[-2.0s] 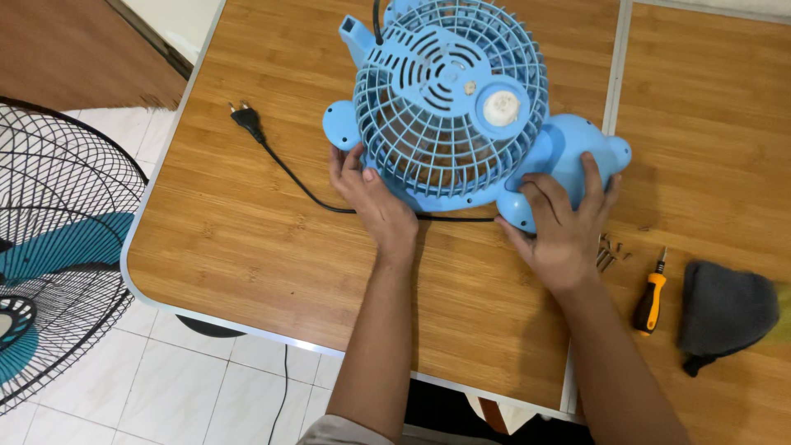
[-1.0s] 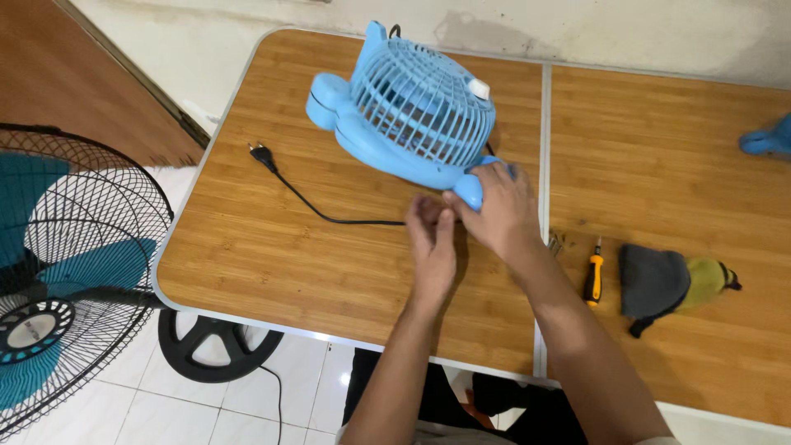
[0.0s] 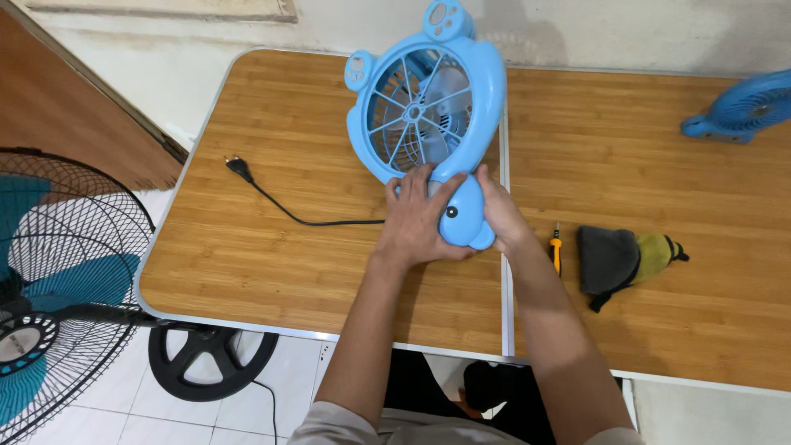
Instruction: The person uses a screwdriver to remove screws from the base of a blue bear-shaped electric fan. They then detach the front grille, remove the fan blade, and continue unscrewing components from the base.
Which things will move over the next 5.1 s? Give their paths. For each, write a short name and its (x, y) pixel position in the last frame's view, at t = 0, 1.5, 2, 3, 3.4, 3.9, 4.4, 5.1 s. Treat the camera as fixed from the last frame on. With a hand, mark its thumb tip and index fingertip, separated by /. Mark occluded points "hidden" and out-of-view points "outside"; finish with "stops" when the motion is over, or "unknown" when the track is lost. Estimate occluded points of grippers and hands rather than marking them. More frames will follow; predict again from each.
blue fan body with rear grille: (430, 124) (460, 105) (456, 103) (456, 103) (458, 107) (451, 110) (451, 106) (404, 104)
blue bear-shaped front grille: (423, 126) (463, 103) (458, 103) (458, 103) (460, 107) (459, 108) (453, 105) (404, 105)
translucent gray fan blade: (439, 109) (461, 97) (457, 100) (457, 100) (461, 103) (451, 103) (451, 101) (405, 98)
left hand: (468, 254)/(462, 174) (500, 219)/(503, 144) (512, 245)/(523, 217) (472, 252)/(467, 229) (468, 218)/(413, 169) (468, 217)/(420, 172) (443, 215)/(410, 171) (394, 217)/(363, 176)
right hand: (483, 167)/(453, 178) (535, 199)/(529, 192) (533, 228)/(531, 218) (536, 221)/(543, 209) (494, 189)/(524, 162) (502, 183)/(528, 161) (482, 195)/(515, 162) (469, 175)/(471, 158)

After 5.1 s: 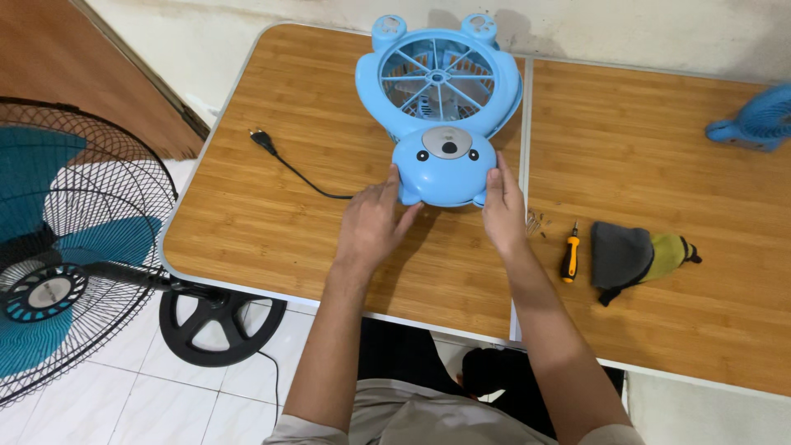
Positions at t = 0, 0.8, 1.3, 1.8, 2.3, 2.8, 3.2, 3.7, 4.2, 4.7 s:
blue fan body with rear grille: (439, 96) (424, 99) (422, 99) (438, 124) (438, 124) (438, 124) (438, 124) (438, 124) (438, 124) (430, 120)
blue bear-shaped front grille: (439, 98) (426, 98) (405, 81) (401, 85) (490, 116) (463, 215) (470, 208) (518, 142) (598, 160) (614, 156)
translucent gray fan blade: (439, 91) (426, 91) (419, 85) (440, 107) (440, 107) (440, 107) (440, 107) (440, 107) (440, 107) (430, 100)
left hand: (420, 207)/(393, 164) (420, 196)/(390, 154) (428, 213)/(403, 174) (424, 231)/(402, 201) (431, 238)/(397, 181) (382, 180)/(365, 180) (384, 222)/(379, 221) (447, 228)/(446, 222) (492, 258)/(484, 238) (391, 194)/(396, 182)
right hand: (494, 173)/(496, 157) (436, 196)/(481, 143) (433, 219)/(453, 135) (436, 241)/(478, 132) (585, 172)/(557, 173) (583, 192)/(570, 195) (652, 186)/(652, 178) (523, 258)/(570, 229) (613, 257)/(637, 231) (648, 239)/(665, 215)

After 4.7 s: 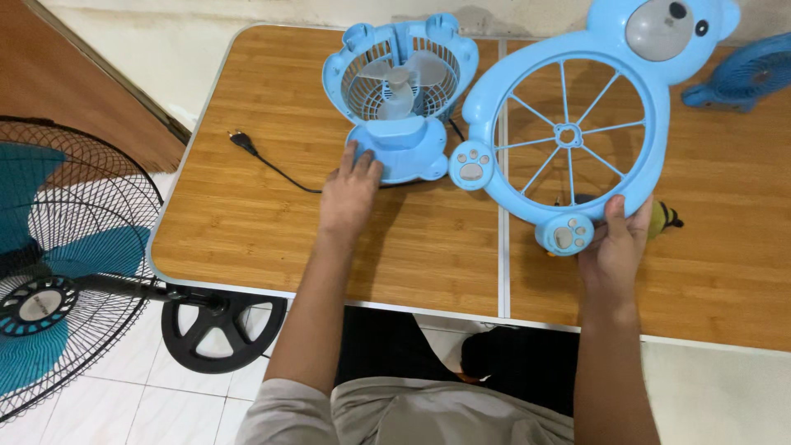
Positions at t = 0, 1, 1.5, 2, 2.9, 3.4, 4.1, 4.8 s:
blue fan body with rear grille: (399, 99) (332, 120) (338, 110) (337, 112) (343, 110) (343, 110) (343, 110) (339, 105)
blue bear-shaped front grille: (578, 119) (448, 168) (442, 169) (432, 170) (479, 167) (559, 80) (546, 104) (551, 99)
translucent gray fan blade: (398, 79) (328, 96) (335, 88) (334, 93) (343, 89) stops
left hand: (370, 177)/(374, 165) (322, 215)/(321, 197) (326, 195)/(323, 179) (342, 206)/(329, 181) (449, 243)/(416, 207) (529, 140)/(515, 94) (522, 166)/(504, 130) (387, 155)/(368, 124)
right hand: (617, 197)/(633, 174) (503, 195)/(506, 181) (491, 194)/(500, 184) (473, 199)/(493, 193) (544, 189)/(556, 168) (622, 118)/(618, 119) (577, 157)/(592, 143) (524, 137)/(539, 119)

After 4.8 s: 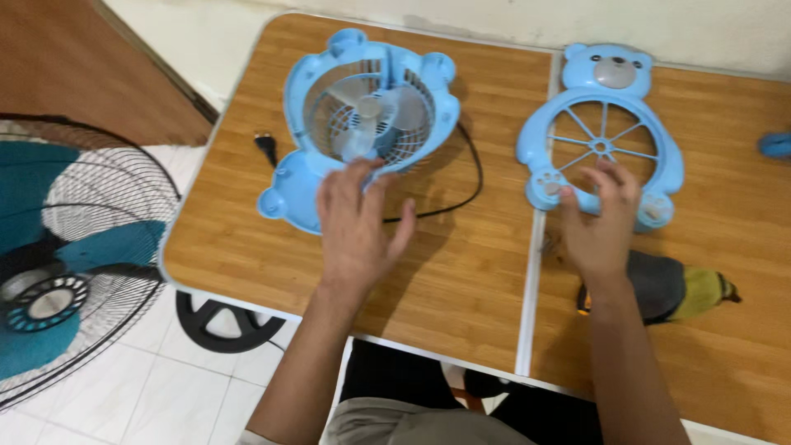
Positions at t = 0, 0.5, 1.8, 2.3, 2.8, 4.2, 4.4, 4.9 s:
blue fan body with rear grille: (358, 130) (378, 129) (393, 165) (402, 166) (398, 175) (409, 179) stops
translucent gray fan blade: (368, 108) (374, 108) (378, 168) (381, 167) (385, 170) (398, 180) stops
left hand: (405, 207)/(388, 175) (397, 234)/(355, 209) (302, 187)/(289, 195) (370, 215)/(307, 167) (378, 201)/(351, 175) (374, 201)/(351, 167) (395, 185)/(346, 170) (398, 180)/(360, 175)
right hand: (563, 192)/(583, 174) (401, 172)/(412, 141) (413, 177)/(410, 144) (349, 189)/(387, 163) (370, 184)/(386, 174) (395, 168)/(399, 169) (405, 181)/(401, 168) (400, 172)/(401, 163)

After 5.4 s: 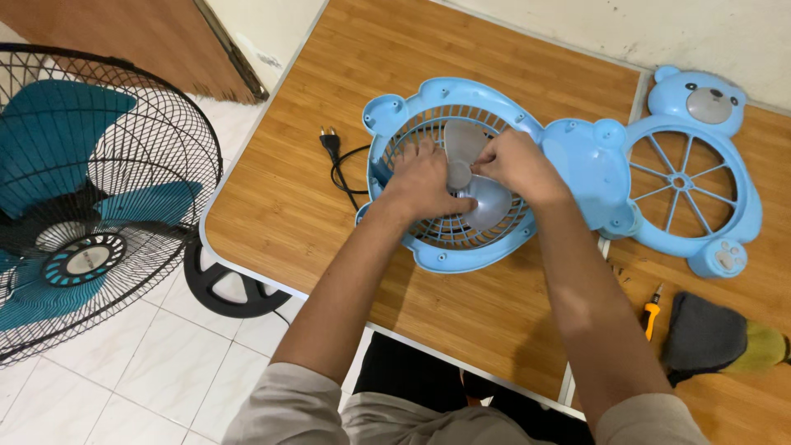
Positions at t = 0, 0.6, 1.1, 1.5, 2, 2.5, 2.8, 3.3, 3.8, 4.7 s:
left hand: (471, 211)/(437, 161) (444, 202)/(439, 158) (475, 202)/(442, 155) (477, 204)/(457, 159) (467, 201)/(443, 162) (450, 214)/(438, 176) (454, 205)/(439, 168) (452, 207)/(440, 164) (467, 206)/(443, 155) (478, 166)/(450, 156)
right hand: (477, 172)/(478, 163) (440, 157)/(475, 189) (446, 155)/(472, 183) (464, 153)/(473, 180) (449, 158)/(470, 185) (450, 169)/(462, 180) (451, 168)/(459, 183) (454, 165)/(457, 181) (478, 174)/(485, 174) (492, 179)/(489, 173)

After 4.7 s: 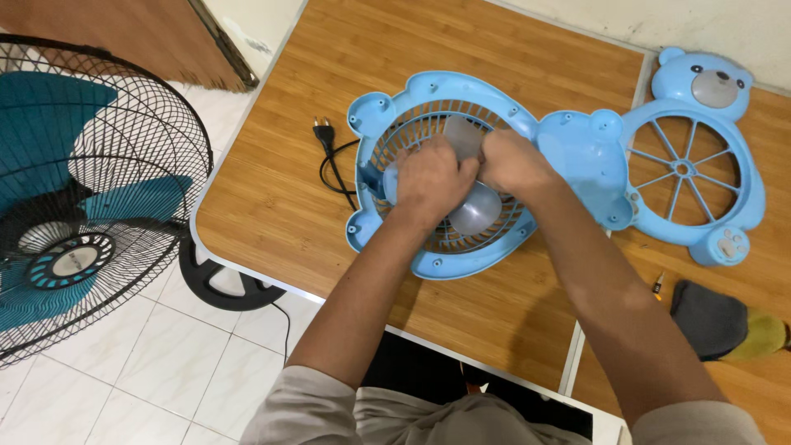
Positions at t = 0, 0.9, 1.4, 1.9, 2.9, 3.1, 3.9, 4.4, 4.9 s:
translucent gray fan blade: (465, 171) (452, 169) (457, 171) (452, 174) (456, 178) (457, 176) (445, 183) (443, 178) (449, 173)
left hand: (472, 160)/(443, 150) (452, 201)/(430, 139) (449, 214)/(430, 162) (447, 206)/(433, 162) (451, 205)/(435, 175) (454, 209)/(433, 166) (426, 261)/(409, 181) (445, 252)/(409, 179) (443, 256)/(423, 166)
right hand: (487, 172)/(484, 165) (473, 169)/(489, 161) (442, 162)/(476, 178) (441, 151)/(469, 180) (451, 155)/(457, 175) (450, 157)/(465, 183) (472, 176)/(446, 157) (424, 194)/(461, 178) (439, 186)/(458, 184)

